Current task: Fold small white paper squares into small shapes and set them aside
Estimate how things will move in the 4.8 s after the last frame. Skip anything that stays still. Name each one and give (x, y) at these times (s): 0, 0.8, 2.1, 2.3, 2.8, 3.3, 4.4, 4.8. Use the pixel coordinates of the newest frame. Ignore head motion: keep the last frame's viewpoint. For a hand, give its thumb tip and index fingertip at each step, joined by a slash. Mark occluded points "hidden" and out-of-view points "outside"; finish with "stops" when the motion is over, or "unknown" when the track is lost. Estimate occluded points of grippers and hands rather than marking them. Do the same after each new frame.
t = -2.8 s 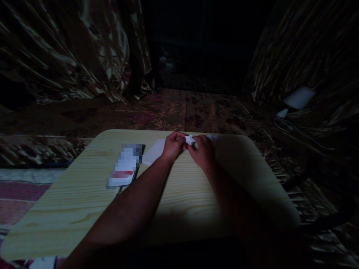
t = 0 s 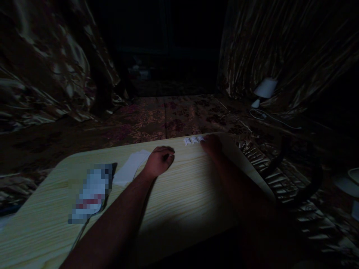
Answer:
white paper sheet: (131, 167) (131, 167) (131, 167) (131, 167) (131, 167) (131, 167) (122, 170) (112, 168)
left hand: (173, 157)/(176, 154) (173, 157)/(175, 155) (141, 163)/(138, 157) (136, 167)/(131, 161) (136, 168)/(132, 168) (135, 169)/(132, 168) (128, 166)/(128, 167) (122, 160)/(123, 159)
right hand: (203, 140)/(204, 139) (203, 141)/(204, 139) (176, 155)/(177, 151) (176, 157)/(176, 157) (175, 158)/(175, 160) stops

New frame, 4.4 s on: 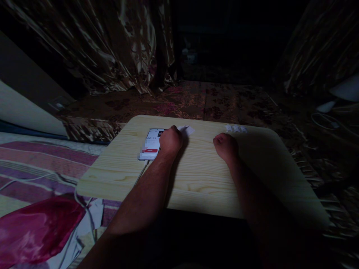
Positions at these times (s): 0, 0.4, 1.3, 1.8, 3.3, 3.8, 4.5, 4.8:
white paper sheet: (184, 129) (185, 122) (202, 133) (205, 134) (208, 132) (207, 132) (204, 133) (203, 134)
left hand: (178, 132)/(177, 133) (177, 124)/(177, 125) (195, 130)/(194, 130) (197, 131)/(197, 130) (204, 126)/(203, 127) stops
right hand: (216, 139)/(215, 141) (216, 139)/(215, 141) (208, 139)/(209, 135) (209, 137)/(210, 139) (210, 129)/(213, 132) (215, 126)/(215, 129) (208, 132)/(210, 128) (205, 134)/(208, 129)

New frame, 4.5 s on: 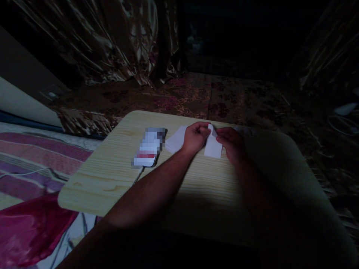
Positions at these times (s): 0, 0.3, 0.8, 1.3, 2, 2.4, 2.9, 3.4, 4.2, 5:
left hand: (212, 130)/(211, 126) (210, 132)/(211, 129) (210, 131)/(209, 132) (210, 130)/(209, 131) (210, 128)/(210, 130) (214, 130)/(214, 129) (222, 138)/(219, 126) (220, 135)/(215, 136) (216, 129)/(211, 134) (213, 130)/(209, 132)

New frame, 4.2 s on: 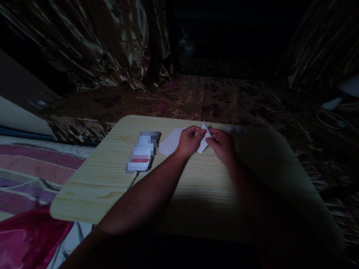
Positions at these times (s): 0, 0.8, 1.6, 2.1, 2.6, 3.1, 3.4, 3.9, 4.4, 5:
white paper sheet: (205, 138) (203, 141) (203, 142) (205, 144) (206, 140) (205, 140) (205, 145) stops
left hand: (207, 130)/(203, 135) (204, 131)/(201, 134) (203, 131)/(200, 134) (207, 133)/(203, 136) (211, 137)/(205, 126) (212, 138)/(209, 129) (213, 142)/(212, 134) (214, 144)/(211, 138) (213, 143)/(211, 138) (212, 141)/(210, 137)
right hand: (206, 139)/(206, 131) (207, 141)/(206, 133) (207, 138)/(206, 134) (208, 136)/(209, 135) (210, 134)/(211, 132) (210, 136)/(209, 130) (211, 139)/(210, 125) (210, 141)/(212, 136) (210, 140)/(212, 139) (212, 138)/(215, 137)

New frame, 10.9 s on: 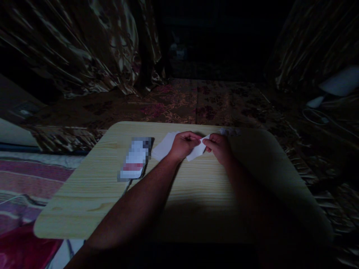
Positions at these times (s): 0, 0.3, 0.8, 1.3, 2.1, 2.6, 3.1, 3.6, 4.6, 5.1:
left hand: (202, 141)/(201, 139) (203, 141)/(201, 139) (203, 141)/(201, 139) (203, 142)/(201, 139) (203, 142)/(201, 139) (203, 142)/(201, 139) (203, 141)/(201, 139) (200, 139)/(198, 137) (199, 138)/(197, 134) (197, 136)/(194, 132)
right hand: (202, 140)/(207, 146) (203, 140)/(207, 146) (204, 139)/(208, 145) (208, 136)/(209, 141) (207, 135)/(209, 142) (209, 134)/(210, 142) (204, 138)/(207, 146) (202, 139)/(205, 149) (199, 142)/(201, 149) (199, 143)/(202, 148)

